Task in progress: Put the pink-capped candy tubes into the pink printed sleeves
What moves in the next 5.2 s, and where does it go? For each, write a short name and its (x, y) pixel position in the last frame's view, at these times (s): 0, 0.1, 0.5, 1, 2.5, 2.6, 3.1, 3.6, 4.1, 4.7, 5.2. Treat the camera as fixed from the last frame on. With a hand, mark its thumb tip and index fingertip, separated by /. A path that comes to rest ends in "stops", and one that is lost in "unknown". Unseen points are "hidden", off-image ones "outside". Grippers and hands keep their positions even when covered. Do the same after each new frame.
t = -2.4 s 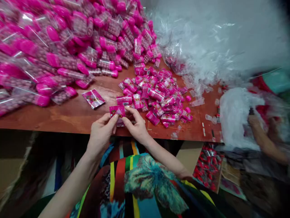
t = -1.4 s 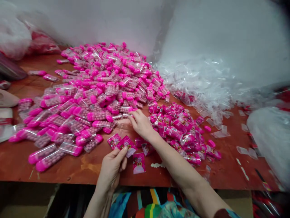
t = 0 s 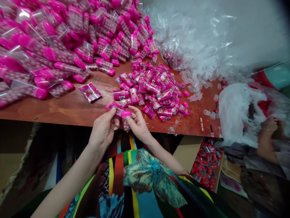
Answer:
pink printed sleeve: (115, 109) (115, 109) (116, 110) (120, 108) (122, 110) (122, 105) hidden hidden hidden hidden hidden
pink-capped candy tube: (126, 120) (127, 120) (128, 116) (127, 118) (124, 111) (124, 106) hidden hidden hidden hidden hidden
pink printed sleeve: hidden hidden hidden hidden hidden hidden (112, 109) (112, 108) (112, 109) (104, 100) (102, 104)
left hand: (119, 109)/(116, 117) (118, 109)/(117, 116) (119, 108)/(117, 115) (127, 112)/(125, 120) (129, 113)/(127, 123) (127, 112)/(128, 118) (103, 109)/(106, 110) (114, 114)/(114, 116) (116, 113)/(114, 120) (104, 101)/(102, 112) (100, 104)/(98, 115)
right hand: (125, 117)/(128, 108) (126, 117)/(128, 109) (129, 114)/(130, 107) (125, 118)/(127, 107) (127, 116)/(126, 108) (130, 108)/(129, 101) (113, 113)/(115, 106) (114, 113)/(112, 110) (119, 111)/(116, 108) (110, 97)/(103, 92) (98, 65)/(100, 62)

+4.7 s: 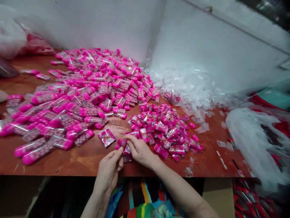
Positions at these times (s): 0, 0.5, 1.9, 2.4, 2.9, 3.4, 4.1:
pink printed sleeve: (122, 145) (120, 150) (127, 151) (130, 151) (130, 150) (133, 151) (132, 148)
pink-capped candy tube: (119, 110) (118, 110) (140, 159) (146, 158) (146, 155) (144, 157) (140, 160)
left hand: (124, 148)/(122, 159) (120, 151)/(118, 163) (130, 152)/(128, 159) (133, 153)/(130, 158) (133, 153)/(130, 157) (135, 153)/(133, 159) (139, 154)/(139, 162)
right hand: (128, 143)/(122, 139) (117, 114)/(119, 110) (144, 159)/(142, 158) (151, 156)/(145, 154) (148, 161)/(148, 151) (145, 166)/(147, 156) (145, 167)/(139, 158)

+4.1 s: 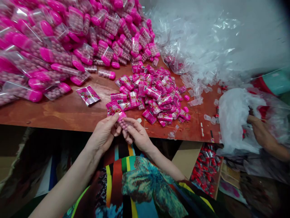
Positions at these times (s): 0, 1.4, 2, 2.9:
pink printed sleeve: hidden (114, 113) (112, 112) (108, 110)
left hand: (121, 115)/(122, 123) (119, 120)/(122, 122) (109, 117)/(109, 117) (112, 115)/(114, 113)
right hand: (128, 127)/(123, 119) (154, 102)/(137, 100) (117, 118)/(115, 112) (117, 118)/(112, 112)

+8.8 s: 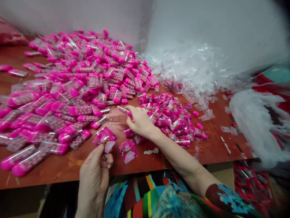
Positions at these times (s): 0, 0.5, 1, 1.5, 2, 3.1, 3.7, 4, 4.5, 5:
pink printed sleeve: (105, 139) (129, 142) (139, 145) (139, 146) (138, 154) (136, 152) (136, 153) (139, 155) (140, 153) (139, 150)
pink-capped candy tube: (125, 111) (140, 157) (160, 143) (156, 145) (152, 147) (153, 154) (151, 156) (151, 157) (151, 157) (148, 154)
left hand: (109, 144)/(108, 148) (132, 145)/(130, 150) (146, 149)/(141, 154) (146, 152)/(142, 156) (151, 155)/(145, 160) (143, 149)/(138, 156) (142, 150)/(138, 161) (142, 150)/(139, 162) (150, 153)/(147, 169) (149, 153)/(149, 162)
right hand: (129, 119)/(125, 110) (143, 167)/(138, 151) (158, 150)/(157, 144) (149, 149)/(151, 146) (145, 150)/(149, 146) (155, 152)/(152, 157) (152, 157)/(149, 158) (152, 159)/(148, 161) (149, 162)/(147, 154) (151, 161)/(147, 146)

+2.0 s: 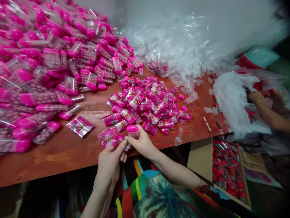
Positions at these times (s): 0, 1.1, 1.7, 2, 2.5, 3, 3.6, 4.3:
pink printed sleeve: (116, 142) (113, 140) (113, 141) (118, 142) (119, 141) (117, 138) (119, 137) (125, 138)
pink-capped candy tube: (132, 133) (133, 140) (131, 142) (131, 144) (131, 144) (127, 141) stops
left hand: (130, 141)/(124, 147) (119, 136)/(116, 144) (119, 137)/(115, 149) (119, 137)/(116, 150) (128, 140)/(125, 156) (126, 139)/(127, 148) (127, 139)/(127, 148) (130, 140)/(128, 146)
right hand: (124, 138)/(129, 133) (133, 138)/(133, 143) (131, 143)/(130, 145) (130, 145)/(129, 147) (128, 148)/(127, 141) (129, 147)/(127, 133) (130, 146)/(128, 133) (132, 145)/(127, 135)

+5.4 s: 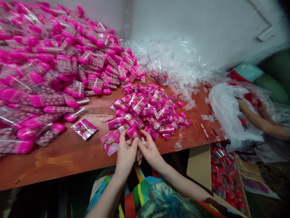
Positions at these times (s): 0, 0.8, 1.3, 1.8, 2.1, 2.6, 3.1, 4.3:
pink printed sleeve: (133, 134) (127, 135) hidden hidden hidden hidden hidden hidden
pink-capped candy tube: (133, 135) (127, 135) hidden hidden hidden hidden hidden hidden
pink printed sleeve: (111, 142) (110, 143) (110, 143) (112, 136) (98, 132) (92, 126) (87, 121) (120, 126)
pink printed sleeve: (84, 129) (84, 129) (84, 129) (84, 129) (84, 129) (99, 130) (96, 133) (96, 133)
pink-capped candy tube: hidden hidden hidden hidden hidden hidden (101, 84) (133, 123)
left hand: (141, 137)/(132, 130) (109, 154)/(110, 144) (115, 149)/(114, 144) (109, 144)/(102, 136) (107, 134)/(108, 135) (94, 128)/(98, 126) (93, 126)/(92, 125) (126, 128)/(123, 136)
right hand: (137, 142)/(139, 132) (132, 141)/(129, 133) (119, 144)/(118, 136) (123, 137)/(119, 127) (110, 135)/(103, 126) (105, 101)/(100, 99) (97, 85)/(95, 86) (122, 127)/(124, 122)

